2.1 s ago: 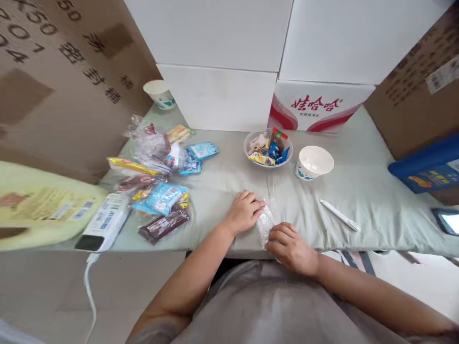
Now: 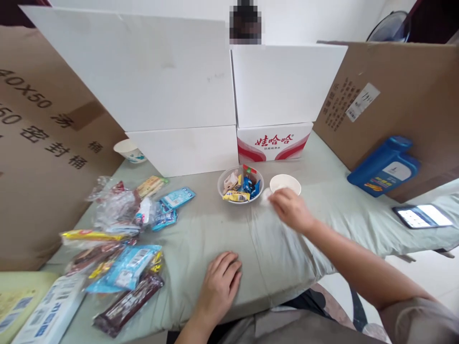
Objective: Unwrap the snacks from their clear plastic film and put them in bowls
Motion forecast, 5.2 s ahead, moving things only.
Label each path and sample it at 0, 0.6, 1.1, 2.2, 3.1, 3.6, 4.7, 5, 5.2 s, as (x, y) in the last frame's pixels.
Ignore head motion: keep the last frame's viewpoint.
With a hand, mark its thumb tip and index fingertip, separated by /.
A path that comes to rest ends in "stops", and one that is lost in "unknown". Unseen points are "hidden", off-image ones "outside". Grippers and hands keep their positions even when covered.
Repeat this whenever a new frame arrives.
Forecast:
clear plastic film: (266, 197) hidden hidden (286, 192) stops
light blue snack packet: (126, 268) (126, 268) (161, 247) (257, 248) (254, 239) (255, 245) (250, 178) (255, 175) (255, 175)
clear plastic film: (128, 267) (128, 267) (163, 246) (263, 245) (253, 237) (250, 260) (251, 260) (250, 270) (255, 260)
white utility knife: (321, 235) (321, 235) hidden (310, 230) (324, 229) stops
left hand: (236, 272)/(242, 266) (228, 277)/(232, 270) (171, 258)/(169, 258) (250, 253)/(252, 247) (244, 262)/(248, 250) (258, 318)/(266, 317) (252, 195)/(252, 183) (260, 241)/(256, 231) (229, 245)/(229, 235)

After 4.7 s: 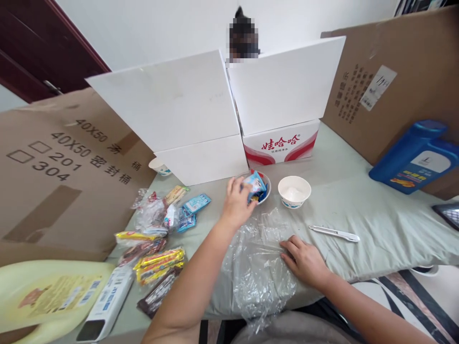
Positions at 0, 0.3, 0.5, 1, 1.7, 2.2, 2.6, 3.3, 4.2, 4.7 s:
clear plastic film: (260, 263) (259, 272) (263, 263) (263, 262) (257, 248) (261, 244) (266, 243) (262, 248) (266, 251) (280, 260)
left hand: (256, 200)/(255, 189) (268, 245)/(265, 235) (238, 247)/(238, 237) (229, 305)/(237, 309) (224, 242)/(223, 243) (246, 246)/(244, 239) (242, 267)/(236, 243) (222, 260)/(224, 258) (256, 267)/(256, 244) (284, 306)/(294, 290)
right hand: (284, 253)/(280, 246) (287, 254)/(283, 244) (298, 270)/(291, 258) (315, 286)/(313, 291) (287, 234)/(288, 226) (276, 244)/(274, 231) (296, 250)/(297, 229) (302, 248)/(297, 248) (295, 288)/(286, 252) (320, 305)/(307, 307)

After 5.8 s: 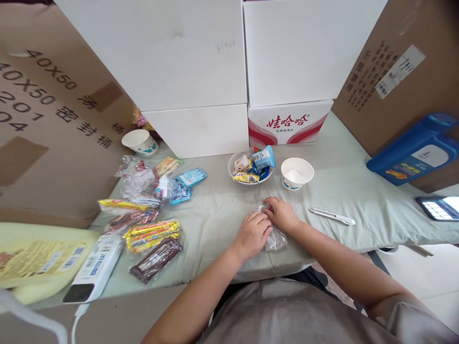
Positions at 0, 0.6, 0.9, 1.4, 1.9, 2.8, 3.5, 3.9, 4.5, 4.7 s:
clear plastic film: (274, 234) (277, 232) (275, 235) (270, 224) (275, 221) hidden hidden hidden hidden hidden
white utility knife: (333, 216) (333, 216) (333, 216) (333, 216) (333, 216) (333, 216) (323, 216) (289, 216) (320, 218) (329, 221)
dark brown snack bar: (156, 260) (156, 260) (156, 260) (156, 260) (156, 260) (156, 260) (179, 246) (269, 227) (270, 228) (264, 231)
clear plastic film: (156, 260) (156, 260) (156, 260) (156, 260) (156, 260) (156, 260) (182, 243) (267, 221) (274, 225) (269, 219)
left hand: (269, 229)/(271, 229) (271, 231)/(274, 220) (273, 234)/(277, 225) (259, 224)/(269, 208) (268, 226)/(267, 214) (264, 224)/(267, 219) (186, 245)/(181, 238) (274, 246)/(273, 229) (261, 229)/(258, 220) (245, 224)/(242, 224)
right hand: (267, 208)/(265, 202) (282, 258)/(277, 250) (279, 255)/(273, 252) (268, 216)/(270, 216) (280, 209)/(277, 208) (291, 183)/(289, 182) (330, 219)/(325, 214) (298, 224)/(289, 216) (324, 220)/(318, 216) (300, 235)/(292, 228)

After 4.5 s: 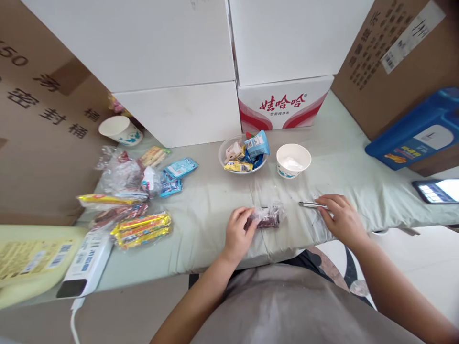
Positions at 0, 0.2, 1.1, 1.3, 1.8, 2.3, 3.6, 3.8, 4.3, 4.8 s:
white utility knife: (316, 205) (328, 209) stops
dark brown snack bar: (264, 218) (257, 221) (258, 220) (266, 217) (253, 238) (252, 159) (244, 160) stops
clear plastic film: (268, 214) (262, 209) (262, 239) (267, 234) (255, 218) (249, 205) (251, 212) (253, 223) (251, 217) (251, 217)
left hand: (255, 219)/(251, 209) (238, 215)/(235, 214) (261, 251)/(252, 251) (262, 224)/(265, 214) (248, 245)/(251, 230) (245, 164)/(251, 150) (228, 250)/(230, 235) (220, 259)/(223, 261) (219, 214)/(219, 209) (219, 210)/(213, 202)
right hand: (319, 207)/(313, 203) (294, 223)/(285, 217) (276, 231)/(270, 231) (275, 211)/(264, 205) (275, 212)/(265, 206) (273, 210)/(267, 209) (279, 235)/(273, 212) (295, 245)/(290, 241) (287, 205)/(282, 202) (289, 199)/(284, 197)

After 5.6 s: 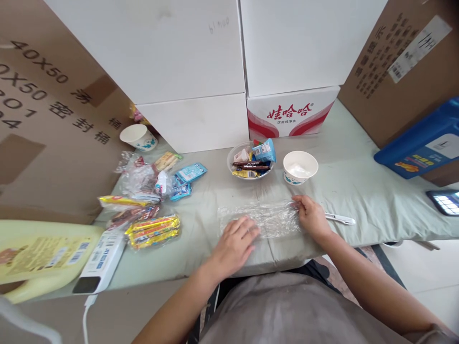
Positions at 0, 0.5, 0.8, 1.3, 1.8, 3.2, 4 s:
clear plastic film: (263, 220) (263, 224) (260, 225) (262, 223) (259, 226) (271, 227) (264, 239)
left hand: (248, 240)/(258, 231) (234, 213)/(233, 204) (224, 217)/(225, 217) (242, 238)/(247, 235) (228, 206)/(226, 206) (275, 239)/(275, 213) (230, 262)/(235, 263)
right hand: (301, 205)/(292, 200) (298, 200)/(293, 197) (297, 208)/(292, 202) (294, 210)/(289, 205) (292, 208)/(287, 206) (285, 224)/(280, 206) (311, 253)/(302, 251)

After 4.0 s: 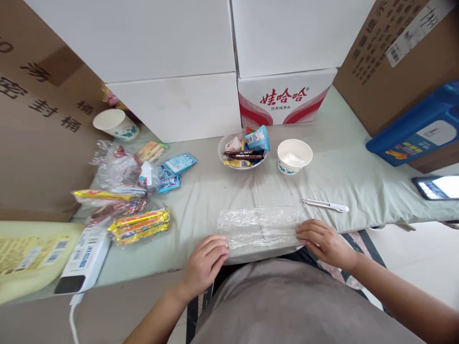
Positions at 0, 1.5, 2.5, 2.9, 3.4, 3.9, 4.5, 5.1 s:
clear plastic film: (259, 229) (274, 235) (248, 226) (244, 214) (251, 230) (241, 220) (238, 215) hidden
left hand: (224, 252)/(229, 253) (252, 219)/(252, 215) (242, 224)/(244, 223) (240, 220)/(243, 211) (247, 226)/(252, 217) (231, 221)/(237, 208) (232, 216)/(236, 210) (239, 217)/(240, 214)
right hand: (305, 240)/(296, 239) (311, 260)/(298, 258) (239, 208)/(231, 200) (253, 226)/(248, 211) (262, 248)/(253, 247) (242, 210)/(243, 209) (245, 221)/(238, 217) (289, 166)/(288, 167)

